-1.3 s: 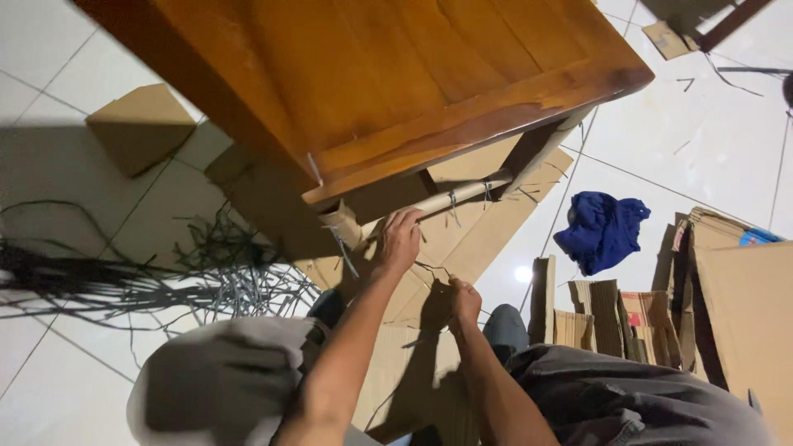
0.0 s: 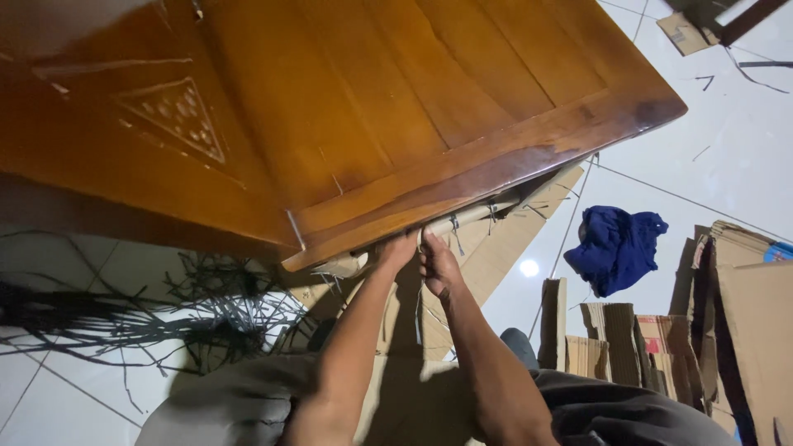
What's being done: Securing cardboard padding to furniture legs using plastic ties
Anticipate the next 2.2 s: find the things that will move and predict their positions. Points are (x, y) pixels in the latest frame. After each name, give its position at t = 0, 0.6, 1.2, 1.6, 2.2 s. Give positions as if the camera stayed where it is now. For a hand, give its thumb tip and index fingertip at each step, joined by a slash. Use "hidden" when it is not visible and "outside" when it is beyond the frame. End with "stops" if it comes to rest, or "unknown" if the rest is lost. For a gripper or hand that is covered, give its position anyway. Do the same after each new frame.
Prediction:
right hand: (425, 228)/(427, 236) (427, 241)/(425, 246) (434, 259)/(427, 255) (432, 262)/(429, 254) (436, 264)/(425, 247)

